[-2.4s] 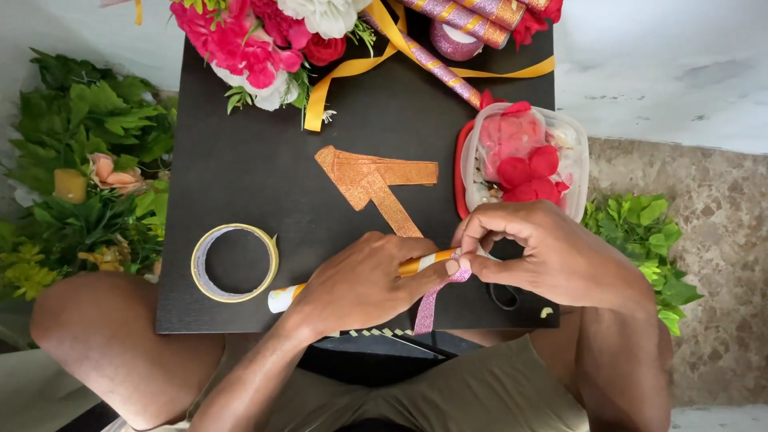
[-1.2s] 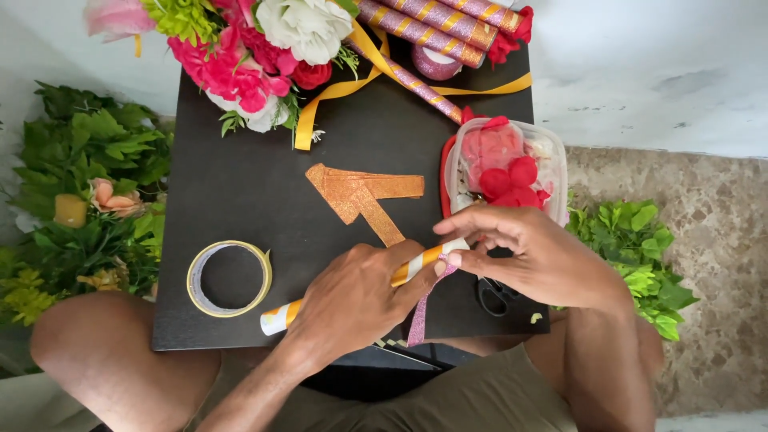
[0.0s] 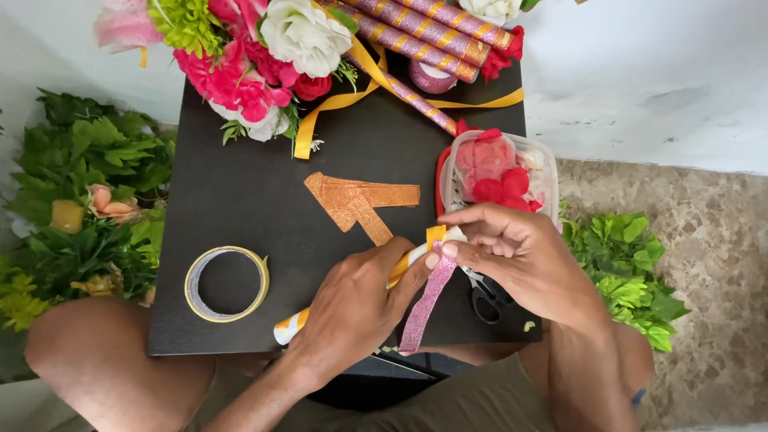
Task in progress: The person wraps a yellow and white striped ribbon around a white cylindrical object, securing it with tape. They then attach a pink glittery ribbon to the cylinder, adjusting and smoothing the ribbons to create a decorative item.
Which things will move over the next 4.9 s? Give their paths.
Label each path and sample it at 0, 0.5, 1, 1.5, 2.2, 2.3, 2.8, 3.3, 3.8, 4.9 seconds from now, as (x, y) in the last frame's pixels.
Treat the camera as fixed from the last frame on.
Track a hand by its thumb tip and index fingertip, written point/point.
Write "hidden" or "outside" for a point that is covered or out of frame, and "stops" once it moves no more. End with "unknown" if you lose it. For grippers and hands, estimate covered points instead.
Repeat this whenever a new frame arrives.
white tube wrapped in yellow ribbon: (370, 284) (370, 283) (370, 266) (372, 277) (393, 290) (394, 291) (396, 292) (404, 280) (396, 266) (406, 278)
pink glitter ribbon strip: (426, 300) (423, 300) (430, 275) (451, 248) (435, 273) stops
left hand: (435, 262)/(403, 281) (430, 257)/(406, 275) (417, 239)/(412, 268) (394, 224)/(411, 250) (430, 243)/(441, 273) (436, 247)/(443, 278) (414, 233)/(445, 275) (429, 233)/(428, 279) (416, 223)/(443, 266) (430, 238)/(456, 269)
right hand: (447, 258)/(436, 225) (444, 248)/(443, 220) (477, 200)/(476, 188) (499, 132)/(512, 104) (427, 257)/(415, 234) (433, 250)/(430, 241) (435, 221)/(433, 221) (461, 208)/(466, 205) (470, 214)/(475, 202) (453, 206)/(459, 209)

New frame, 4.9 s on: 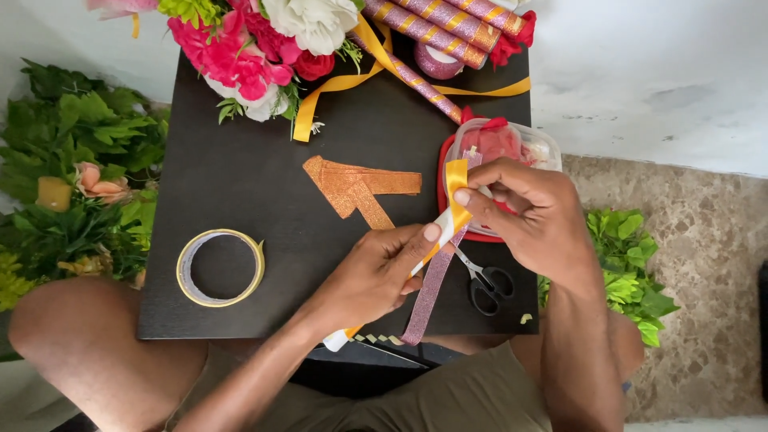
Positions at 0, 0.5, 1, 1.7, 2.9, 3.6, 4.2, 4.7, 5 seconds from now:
white tube wrapped in yellow ribbon: (407, 268) (415, 284) (405, 278) (411, 281) (422, 305) (411, 299) (400, 292) (398, 290) (384, 285)
left hand: (434, 228)/(458, 260) (443, 230)/(469, 273) (436, 229)/(463, 274) (440, 232)/(472, 265) (459, 264)/(493, 278) (454, 262)/(486, 263) (455, 259)/(460, 265) (458, 270)/(460, 275) (448, 265)/(460, 262)
right hand: (458, 195)/(464, 198) (479, 208)/(483, 200) (483, 217)/(495, 210) (464, 210)/(473, 209) (489, 249)/(495, 232) (477, 232)/(491, 224) (467, 228)/(476, 223) (470, 236)/(483, 227) (468, 244)/(477, 237)

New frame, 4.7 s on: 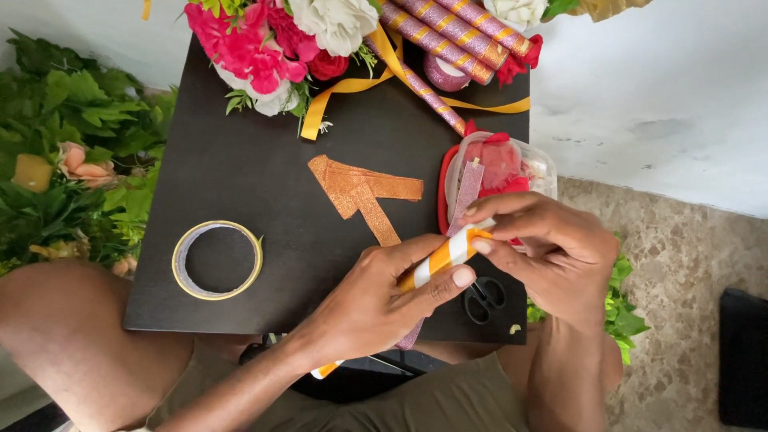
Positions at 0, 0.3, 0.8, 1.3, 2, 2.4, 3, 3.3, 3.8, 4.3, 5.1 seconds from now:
white tube wrapped in yellow ribbon: (404, 292) (391, 286) (394, 283) (383, 278) (377, 274) (371, 273) (375, 272) (378, 289) (377, 305) (347, 302) (320, 306)
left hand: (468, 275)/(466, 281) (457, 269)/(466, 269) (465, 278)/(471, 248) (449, 269)/(439, 232) (447, 263)/(439, 228) (445, 257)/(426, 231) (448, 259)/(428, 232) (456, 283)/(435, 269) (460, 312)/(436, 330) (425, 293)/(445, 292) (397, 299)/(409, 304)
right hand: (478, 243)/(491, 236) (477, 251)/(486, 244) (480, 255)/(487, 243) (469, 265)/(474, 213) (473, 243)/(467, 241) (460, 235)/(461, 233) (462, 248)/(452, 213) (466, 276)/(456, 243) (475, 303)/(472, 267) (395, 369)/(391, 369) (387, 349)/(385, 349)

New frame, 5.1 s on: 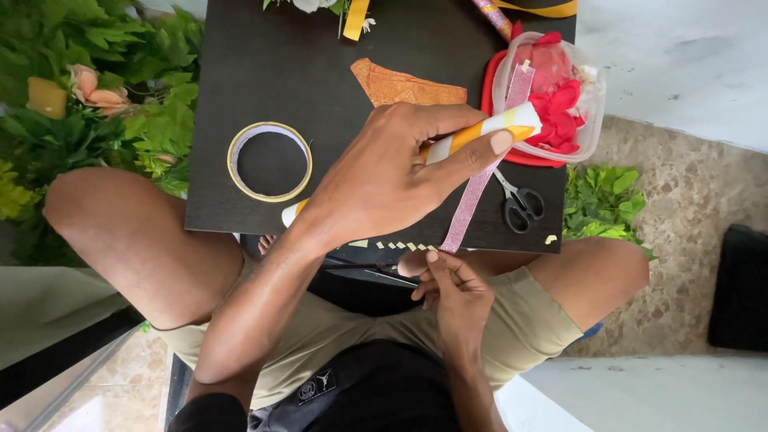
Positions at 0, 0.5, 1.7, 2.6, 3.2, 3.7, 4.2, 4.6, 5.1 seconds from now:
white tube wrapped in yellow ribbon: (412, 167) (407, 173) (396, 190) (396, 190) (406, 196) (408, 191) (410, 189) (408, 187) (434, 170)
small piece of tape: (432, 250) (439, 248) (509, 189) (509, 193) hidden hidden hidden hidden hidden
left hand: (506, 141)/(496, 168) (505, 159)/(505, 158) (496, 195)/(460, 210) (497, 197)/(463, 211) (503, 195)/(476, 199) (491, 193)/(491, 187) (497, 190)/(494, 185) (488, 186)/(485, 181) (495, 114)/(491, 151)
right hand: (431, 254)/(428, 256) (443, 252)/(440, 253) (520, 202)/(519, 195) (517, 206)/(518, 193) (526, 199)/(507, 180) (528, 179)/(507, 185) (520, 190)/(508, 183) (513, 181)/(501, 180) (527, 89)/(538, 106)

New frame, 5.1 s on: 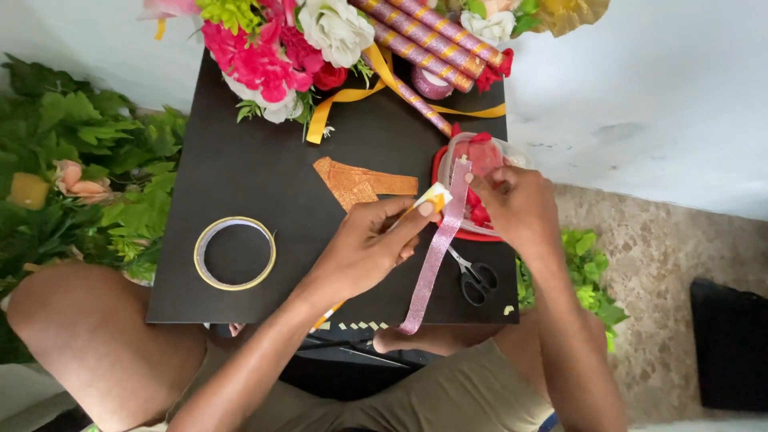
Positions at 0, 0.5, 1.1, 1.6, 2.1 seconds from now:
pink glitter ribbon strip: (439, 245) (436, 246) (456, 227) (467, 240) (513, 282)
red fabric petals: (478, 204) (478, 204) (450, 160) (478, 175) (478, 175)
left hand: (429, 209)/(431, 239) (415, 182)/(425, 215) (412, 179)/(424, 213) (415, 181)/(422, 218) (417, 191)/(436, 228)
right hand: (468, 178)/(480, 191) (469, 181)/(468, 181) (482, 177)/(483, 167) (523, 190)/(515, 173) (576, 244)/(588, 265)

